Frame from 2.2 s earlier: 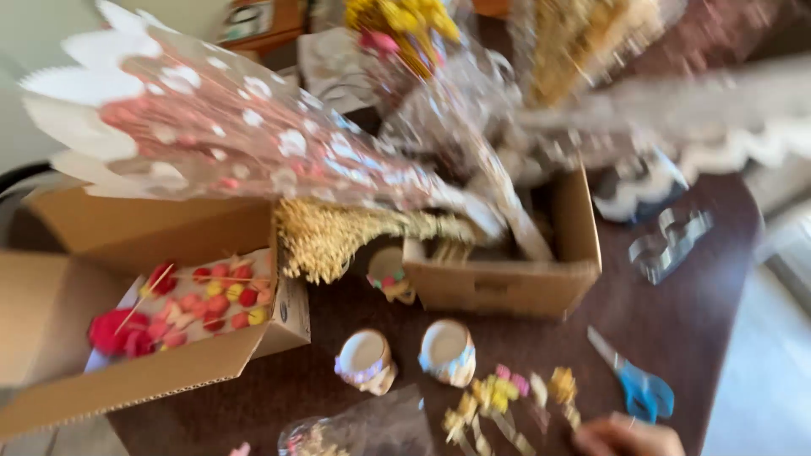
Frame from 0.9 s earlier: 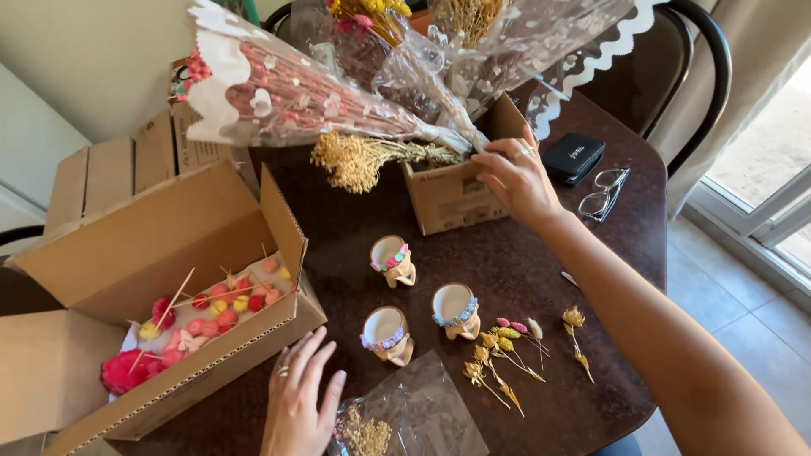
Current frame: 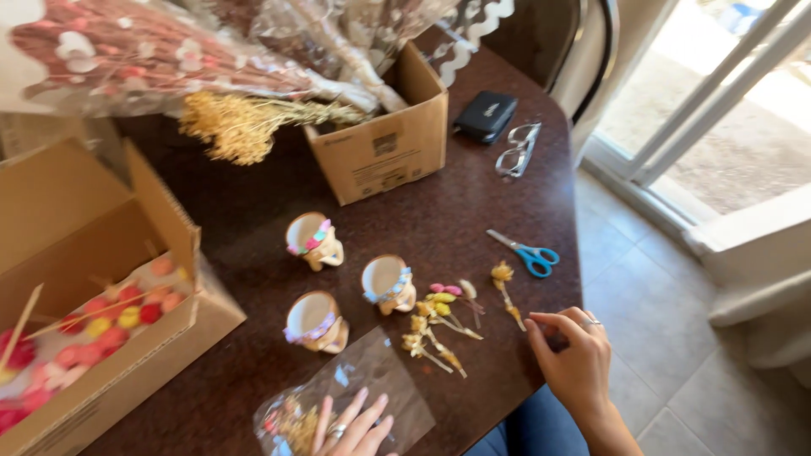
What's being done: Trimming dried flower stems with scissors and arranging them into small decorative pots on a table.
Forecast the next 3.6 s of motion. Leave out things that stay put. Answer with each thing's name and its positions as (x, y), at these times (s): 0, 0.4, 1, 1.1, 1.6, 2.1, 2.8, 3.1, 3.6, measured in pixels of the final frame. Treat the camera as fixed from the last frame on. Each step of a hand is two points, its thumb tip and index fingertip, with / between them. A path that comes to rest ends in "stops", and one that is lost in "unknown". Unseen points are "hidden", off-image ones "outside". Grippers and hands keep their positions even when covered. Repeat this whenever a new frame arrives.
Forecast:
small pot with blue flower crown: (389, 284) (389, 284) (394, 235) stops
clear plastic bag: (342, 403) (334, 376) stops
tan dried flower stem: (428, 334) (428, 334) (428, 334) (428, 334) (428, 334) (436, 323) (439, 348) stops
tan dried flower stem: (418, 347) hidden hidden hidden hidden (425, 339) (401, 337) stops
pale tan dried flower stem: (420, 347) (420, 347) (420, 347) (420, 347) (420, 347) (410, 350) (391, 350) stops
yellow bunny-tail stem: (446, 312) (446, 312) (446, 312) (446, 312) (446, 312) (446, 312) (446, 312) (444, 314) (517, 275)
left hand: (391, 439)/(390, 424) (393, 425)/(399, 416) (403, 425)/(401, 418) (397, 424)/(401, 418) (408, 428)/(415, 418) (442, 393)/(451, 380) (433, 425)/(425, 382) (431, 426)/(426, 384) (477, 440)/(469, 381)
right hand: (525, 322)/(528, 320) (511, 294)/(518, 292) (389, 267)/(397, 200) (393, 250)/(400, 183) (454, 310)/(469, 309) (469, 356)/(477, 361) (471, 375)/(479, 380) (461, 324)/(465, 323) (527, 289)/(531, 296)

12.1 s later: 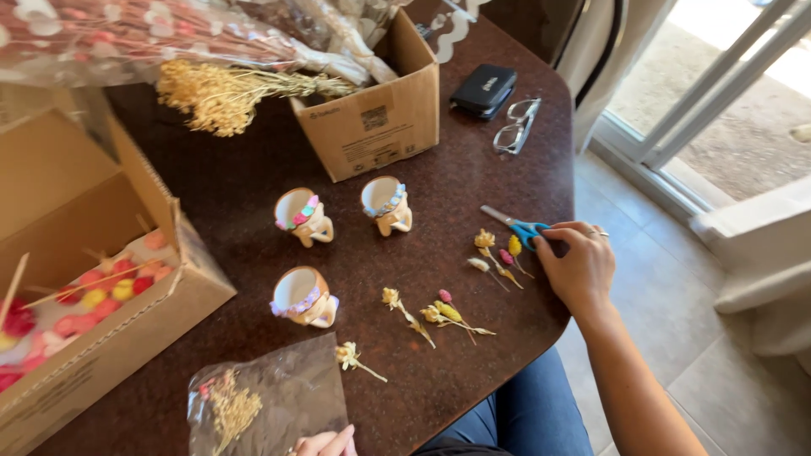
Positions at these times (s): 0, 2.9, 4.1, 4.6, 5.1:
blue-handled scissors: (521, 229) hidden outside outside outside
left hand: (341, 429)/(351, 426) outside outside outside outside

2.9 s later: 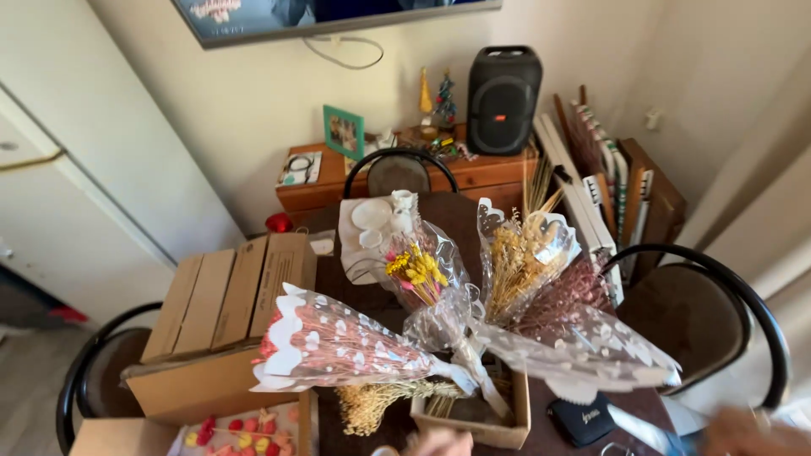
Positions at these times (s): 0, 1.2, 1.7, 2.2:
blue-handled scissors: hidden (469, 285) (457, 298) (457, 297)
bright pink bunny-tail stem: hidden (409, 292) (422, 306) (419, 309)
left hand: (472, 430)/(467, 435) (422, 295)/(421, 296) (428, 303)/(427, 301) (426, 306)/(426, 309)

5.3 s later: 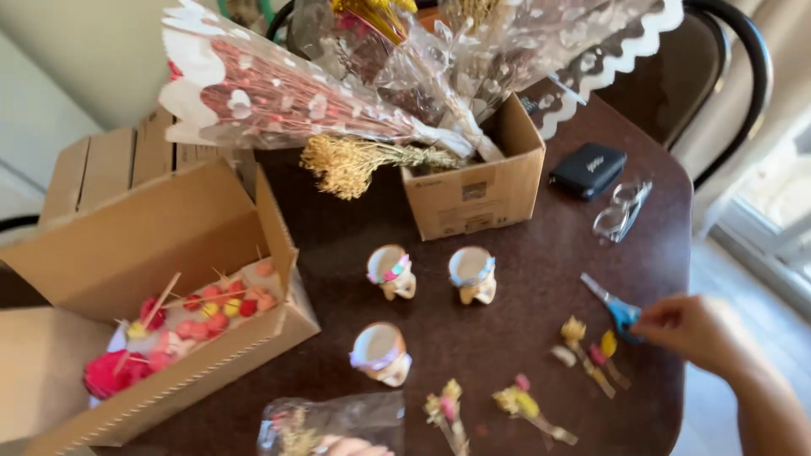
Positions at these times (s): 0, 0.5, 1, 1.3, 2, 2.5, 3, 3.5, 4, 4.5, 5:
clear plastic bag: (333, 424) (333, 424) (333, 424) (333, 424) outside outside outside outside outside outside outside
tan dried flower stem: (509, 403) (509, 403) (515, 402) (509, 367) (497, 372) stops
tan dried flower stem: (452, 402) (452, 402) (466, 402) (490, 383) (467, 395) stops
pale yellow-green bunny-tail stem: (527, 405) (527, 405) (530, 407) (525, 370) (512, 374) stops
pink bunny-tail stem: (522, 383) (522, 383) (535, 390) (532, 361) (518, 364) stops
bushy cream dried flower sprig: (299, 438) (299, 438) (299, 438) (299, 438) (299, 438) outside outside outside outside outside outside
right hand: (634, 331)/(642, 330) outside/(470, 421) (532, 429)/(530, 430) (530, 391)/(527, 387) outside outside outside outside outside outside outside

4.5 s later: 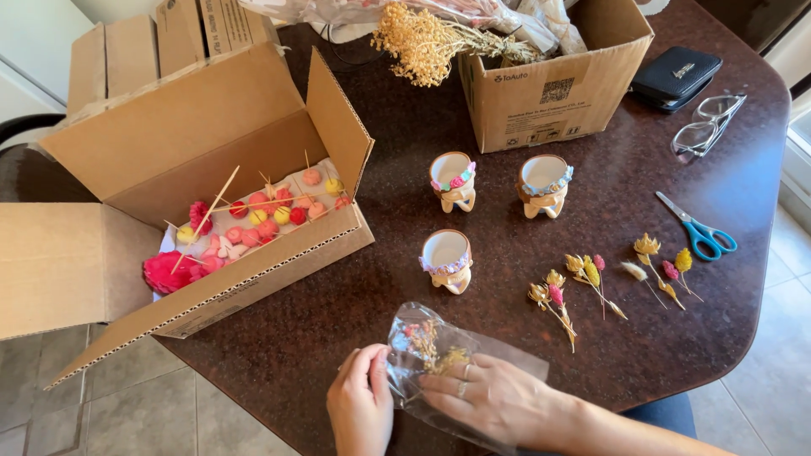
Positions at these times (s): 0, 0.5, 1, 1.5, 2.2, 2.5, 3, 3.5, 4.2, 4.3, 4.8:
clear plastic bag: (463, 374) (420, 357) (406, 352) (406, 354) (392, 349) stops
bushy cream dried flower sprig: (447, 364) (524, 347) (533, 330) stops
slender cream dried flower sprig: (424, 342) (460, 328) (460, 328) (463, 325) (548, 370) (550, 375) (592, 346) (562, 312) (548, 316) stops
tiny cream dried flower sprig: hidden hidden hidden hidden hidden (528, 349) (489, 323) (535, 354) (514, 346) (519, 347) (549, 324)
left hand: (378, 354)/(385, 352) (348, 351)/(339, 339) (413, 371)/(403, 332) (444, 399)/(390, 325) (526, 375)/(522, 346) (533, 358)/(532, 351) (491, 330)/(491, 326) (537, 361)/(537, 344) (515, 356)/(515, 352) (518, 356)/(520, 349) (524, 364)/(517, 337)
right hand: (450, 409)/(427, 395) (519, 392)/(495, 384) (526, 366)/(518, 349) (492, 333)/(504, 342) (565, 375)/(567, 377) (558, 381)/(565, 382) (602, 368)/(607, 375) (571, 335)/(574, 346) (562, 329)/(571, 312) (558, 356)/(563, 362) (554, 346)/(560, 356)

